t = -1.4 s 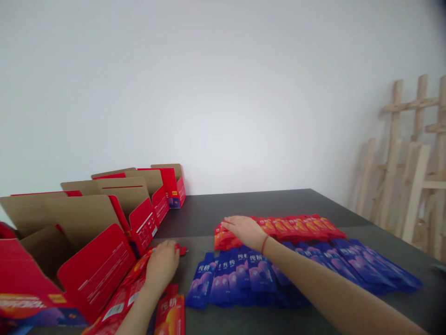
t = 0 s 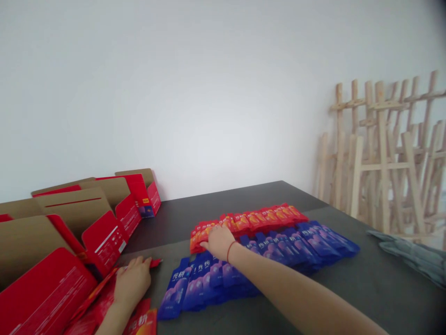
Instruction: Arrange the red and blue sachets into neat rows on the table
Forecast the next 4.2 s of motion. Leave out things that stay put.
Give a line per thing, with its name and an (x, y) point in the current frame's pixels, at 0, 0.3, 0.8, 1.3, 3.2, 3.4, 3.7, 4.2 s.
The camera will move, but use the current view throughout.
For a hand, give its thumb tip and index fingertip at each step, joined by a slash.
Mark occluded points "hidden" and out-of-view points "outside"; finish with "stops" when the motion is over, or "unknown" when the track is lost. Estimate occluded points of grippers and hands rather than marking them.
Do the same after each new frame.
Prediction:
red sachet: (150, 264) (147, 250) (195, 276) (183, 286) (203, 233) (203, 233) hidden hidden
red sachet: (113, 308) (113, 308) (113, 308) (113, 308) hidden (134, 258) (188, 267) (189, 290)
left hand: (142, 270)/(149, 261) (145, 254)/(150, 253) (199, 263)/(203, 266) (195, 262)/(197, 263) unknown
right hand: (199, 244)/(210, 237) (191, 260)/(196, 248) (187, 294)/(178, 302) (190, 318)/(183, 298) (193, 276)/(183, 256) (189, 287)/(181, 261) (176, 284)/(174, 285) (178, 316)/(179, 321)

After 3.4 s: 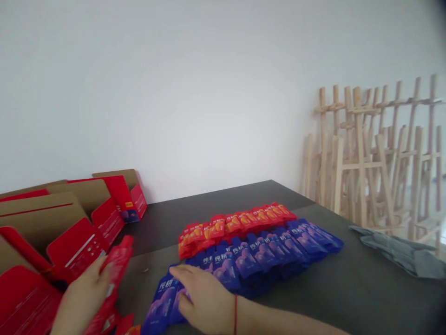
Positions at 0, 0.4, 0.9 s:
red sachet: (115, 270) (176, 276) (177, 302)
left hand: (121, 260)/(122, 259) (176, 269)/(179, 260) (182, 270)/(185, 269)
right hand: (178, 298)/(169, 269) (163, 297)/(160, 297) (165, 332)/outside

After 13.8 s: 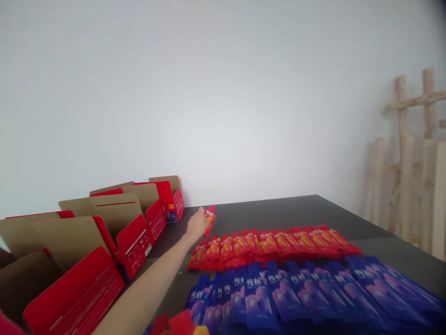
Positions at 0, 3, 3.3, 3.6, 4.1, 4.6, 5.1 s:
red sachet: (208, 221) (204, 259) (206, 258) (213, 257) (215, 258) (220, 258) (220, 258)
left hand: (209, 221)/(205, 217) (212, 270)/(213, 252) (215, 273)/(217, 247) (222, 260)/(222, 246) (221, 262)/(222, 247) (229, 262)/(229, 245) (182, 274)/(174, 276)

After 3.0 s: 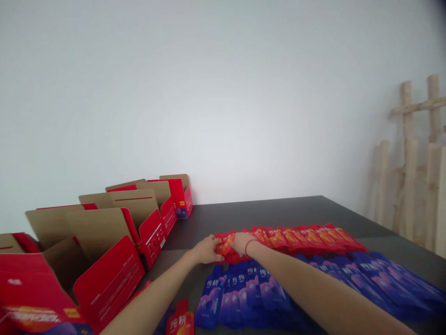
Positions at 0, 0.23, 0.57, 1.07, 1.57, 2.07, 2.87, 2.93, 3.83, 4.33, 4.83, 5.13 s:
red sachet: (226, 246) (229, 245) (235, 245) (237, 245) (242, 245) (242, 245) hidden hidden hidden hidden hidden hidden
red sachet: (180, 321) (180, 321) (180, 321) (180, 321) (180, 321) (180, 321) outside outside (247, 284) (265, 243) stops
red sachet: hidden hidden hidden hidden hidden hidden hidden hidden (130, 317) (130, 317) (145, 299) (154, 299)
left hand: (224, 262)/(224, 246) (228, 264)/(228, 242) (234, 253)/(233, 241) (233, 255)/(233, 241) (241, 255)/(240, 240) (198, 264)/(190, 266) (204, 272)/(207, 281) (210, 280)/(214, 288) (239, 309)/(238, 329) (206, 285)/(208, 294) (153, 307)/(147, 300) (158, 306)/(156, 300)
right hand: (229, 249)/(231, 245) (232, 249)/(235, 245) (241, 245)/(243, 242) (243, 250)/(245, 247) (250, 250)/(250, 244) (243, 276)/(239, 275) outside (235, 334)/outside (256, 261)/(256, 279) (264, 239)/(256, 235) (262, 250)/(258, 242) (263, 249)/(258, 240)

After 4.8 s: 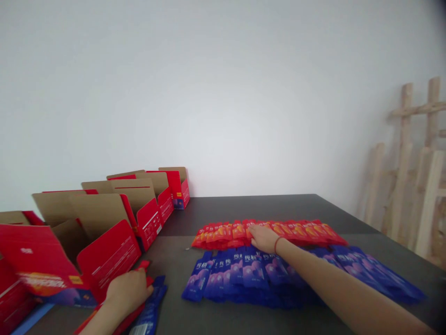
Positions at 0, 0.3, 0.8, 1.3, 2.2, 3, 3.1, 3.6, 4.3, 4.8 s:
red sachet: (139, 274) (148, 274) (160, 267) (214, 291) (224, 285) (221, 237) (219, 237) (220, 238) (214, 238) (214, 238)
red sachet: hidden hidden (106, 309) (106, 309) (106, 309) (106, 309) (106, 309) (106, 309) (123, 306) (158, 305)
left hand: (147, 282)/(142, 277) (152, 281)/(150, 277) (164, 263)/(168, 262) (224, 267)/(227, 266) (221, 254)/(223, 257) (195, 236)/(200, 236) (196, 236)/(200, 237) (197, 241)/(203, 243) (147, 298)/(137, 288) (168, 302)/(157, 297)
right hand: (250, 239)/(248, 233) (250, 239)/(247, 231) (218, 271)/(211, 254) (207, 304)/(204, 320) (232, 293)/(218, 280) (227, 238)/(225, 232) (226, 241)/(226, 233) (227, 244)/(226, 232) outside/(191, 314) outside/(192, 332)

